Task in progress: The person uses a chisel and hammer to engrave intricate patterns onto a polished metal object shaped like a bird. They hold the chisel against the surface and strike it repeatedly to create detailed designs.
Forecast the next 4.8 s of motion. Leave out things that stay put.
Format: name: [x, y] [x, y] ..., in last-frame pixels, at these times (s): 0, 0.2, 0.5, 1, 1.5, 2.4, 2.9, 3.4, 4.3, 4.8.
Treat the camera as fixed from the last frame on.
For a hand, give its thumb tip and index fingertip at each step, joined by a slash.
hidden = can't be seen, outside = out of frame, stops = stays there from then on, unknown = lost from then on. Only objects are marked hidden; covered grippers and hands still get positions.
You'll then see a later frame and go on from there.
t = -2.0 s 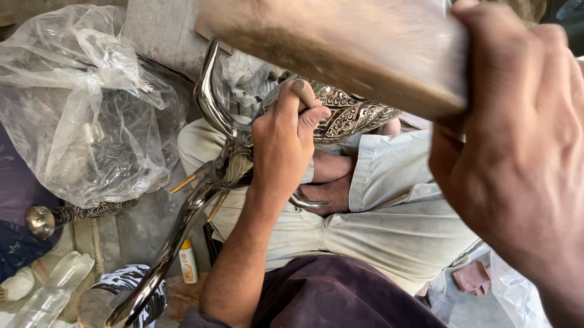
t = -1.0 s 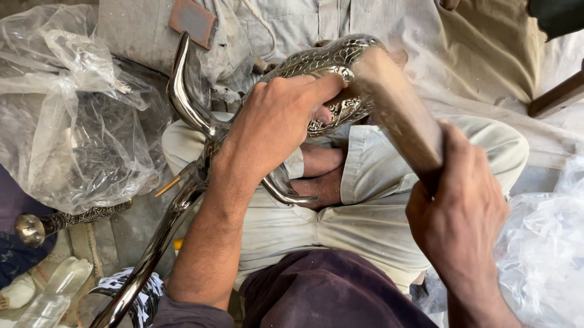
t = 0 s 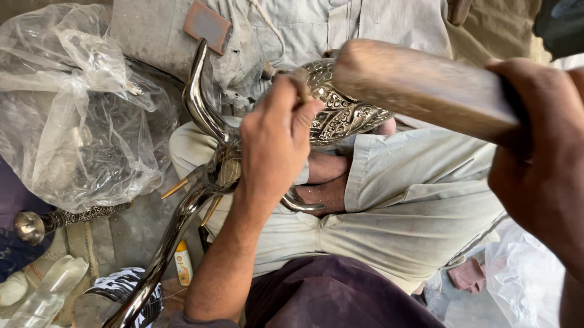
flat wooden mallet stick: [447, 96] [483, 86] [458, 98] [524, 14] outside [486, 26] [446, 82] [454, 29] [430, 70] [440, 128]
small metal chisel: [303, 89] [311, 65] [336, 68] [317, 64] [290, 78] [315, 70] [306, 103] [305, 106] [317, 96] [345, 109]
left hand: [319, 97]/[306, 90] [325, 81]/[311, 55] [341, 92]/[332, 56] [329, 86]/[312, 64] [315, 92]/[292, 83] [328, 89]/[314, 54] [325, 108]/[307, 95] [325, 110]/[307, 101] [337, 111]/[318, 93] [332, 103]/[358, 88]
right hand: [508, 117]/[504, 59] [505, 128]/[520, 69] [506, 130]/[496, 82] [493, 70]/[484, 18] [470, 11]/outside [499, 74]/[504, 4] [500, 89]/[491, 49] [480, 61]/outside [493, 96]/[491, 47] [468, 163]/[502, 117]

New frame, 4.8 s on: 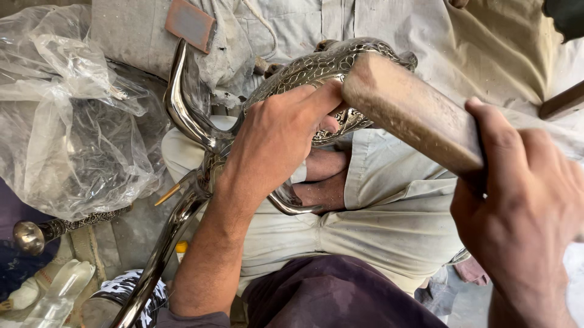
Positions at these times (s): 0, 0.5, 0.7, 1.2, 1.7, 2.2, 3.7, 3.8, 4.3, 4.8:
flat wooden mallet stick: [433, 126] [413, 165] [454, 147] [414, 83] [422, 73] [422, 64] [430, 98] [441, 90] [407, 68] [441, 78]
small metal chisel: [333, 110] [363, 121] [275, 99] [298, 102] [297, 108] [298, 108] hidden [271, 102] [278, 109] [268, 73]
left hand: [319, 104]/[344, 86] [330, 123]/[345, 108] [303, 107]/[288, 89] [312, 109]/[294, 87] [314, 109]/[296, 100] [313, 111]/[299, 96] [311, 109]/[300, 91] [295, 104]/[283, 97] [301, 113]/[282, 107] [299, 100]/[268, 81]
right hand: [465, 161]/[499, 113] [418, 207]/[440, 163] [436, 191]/[469, 145] [470, 103]/[454, 54] [483, 89]/[457, 32] [499, 91]/[464, 33] [500, 122]/[482, 69] [501, 122]/[486, 67] [478, 102]/[460, 30] [466, 120]/[491, 56]

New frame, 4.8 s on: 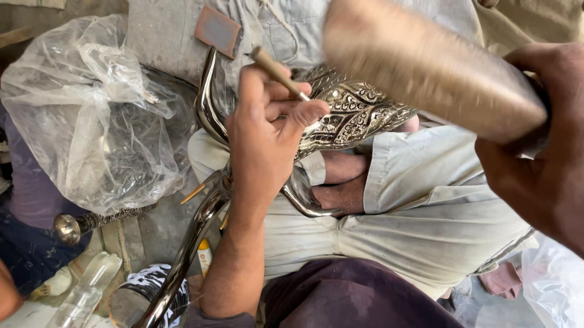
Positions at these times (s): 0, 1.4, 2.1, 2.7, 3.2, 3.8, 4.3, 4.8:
flat wooden mallet stick: [456, 80] [538, 62] [475, 77] [545, 79] [512, 169] [457, 167] [447, 137] [439, 141]
small metal chisel: [285, 80] [349, 87] [348, 87] [351, 92] [360, 93] [373, 94] [379, 102] [380, 109]
left hand: [314, 106]/[285, 88] [353, 113]/[347, 78] [351, 110]/[348, 77] [353, 115]/[348, 82] [254, 271]/[238, 258] [373, 123]/[382, 79] [364, 124]/[380, 88] [363, 119]/[385, 99]
right hand: [483, 121]/[506, 57] [499, 100]/[508, 57] [508, 116]/[512, 73] [522, 124]/[515, 73] [477, 194]/[498, 188] [419, 208]/[442, 192] [418, 188]/[459, 179] [424, 188]/[464, 167]

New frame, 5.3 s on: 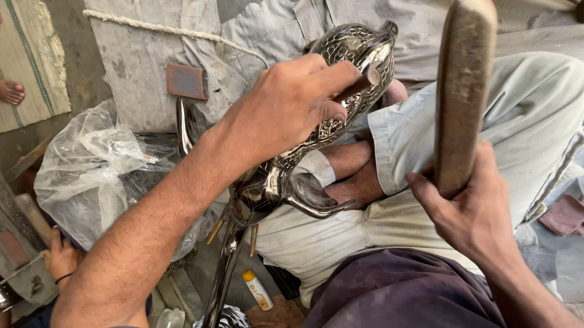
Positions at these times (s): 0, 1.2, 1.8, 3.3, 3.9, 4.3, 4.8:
flat wooden mallet stick: [461, 114] [412, 138] [495, 145] [465, 118] [417, 110] [465, 109] [434, 99]
small metal chisel: [354, 88] [372, 136] [373, 128] [370, 111] [372, 112] [374, 105] [372, 103]
left hand: [348, 112]/[358, 80] [347, 129]/[357, 121] [344, 129]/[361, 117] [344, 123]/[359, 106] [349, 127]/[364, 104] [354, 126]/[362, 98] [352, 122]/[363, 93]
right hand: [415, 181]/[448, 163] [380, 179]/[411, 159] [398, 171]/[433, 152] [416, 156]/[445, 141] [424, 150]/[449, 135] [433, 149]/[454, 131] [440, 144]/[468, 120]

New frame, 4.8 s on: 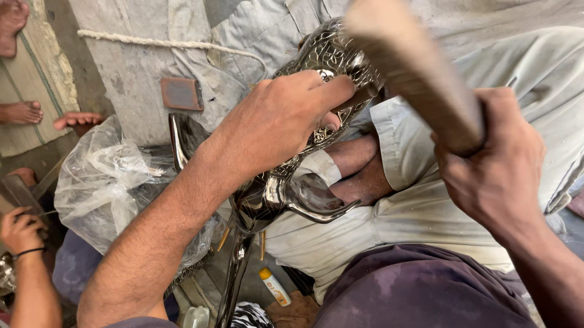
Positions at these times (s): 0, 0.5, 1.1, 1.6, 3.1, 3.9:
flat wooden mallet stick: [429, 87] [457, 81] [498, 56] [456, 36] [462, 23] [395, 67]
small metal chisel: [356, 98] [347, 96] [347, 90] [332, 91] [323, 95] [321, 104]
left hand: [338, 119]/[345, 89] [325, 109]/[338, 89] [337, 111]/[340, 85] [332, 112]/[325, 86] [331, 117]/[317, 92] [333, 117]/[314, 98]
right hand: [438, 135]/[466, 108] [451, 125]/[473, 95] [450, 110]/[488, 74] [460, 100]/[483, 51] [444, 86]/[454, 49] [449, 87]/[459, 44]

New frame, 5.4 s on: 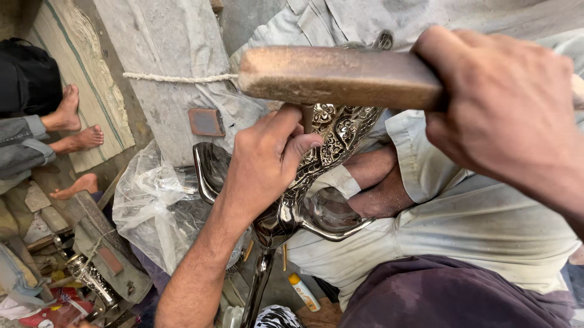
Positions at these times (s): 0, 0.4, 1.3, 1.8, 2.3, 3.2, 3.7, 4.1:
flat wooden mallet stick: [383, 80] [435, 49] [370, 79] [387, 86] [386, 84] [521, 150] [444, 167] [418, 154]
small metal chisel: [308, 120] [300, 116] [299, 122] [302, 124] [301, 124] [265, 138] [319, 159] [323, 154]
engraved polished metal animal figure: [303, 169] [303, 169] [303, 169] [303, 169] [303, 169] [295, 176] [285, 187] [278, 191]
left hand: [323, 137]/[298, 123] [318, 134]/[293, 124] [317, 135]/[293, 126] [316, 140]/[295, 122] [315, 141]/[293, 124] [288, 167]/[268, 143] [322, 175]/[316, 148] [321, 171]/[317, 146]
right hand: [432, 102]/[431, 65] [412, 98]/[435, 58] [421, 95]/[424, 42] [418, 93]/[425, 66] [409, 103]/[421, 68] [497, 197]/[534, 159] [463, 211]/[473, 158] [451, 190]/[446, 134]

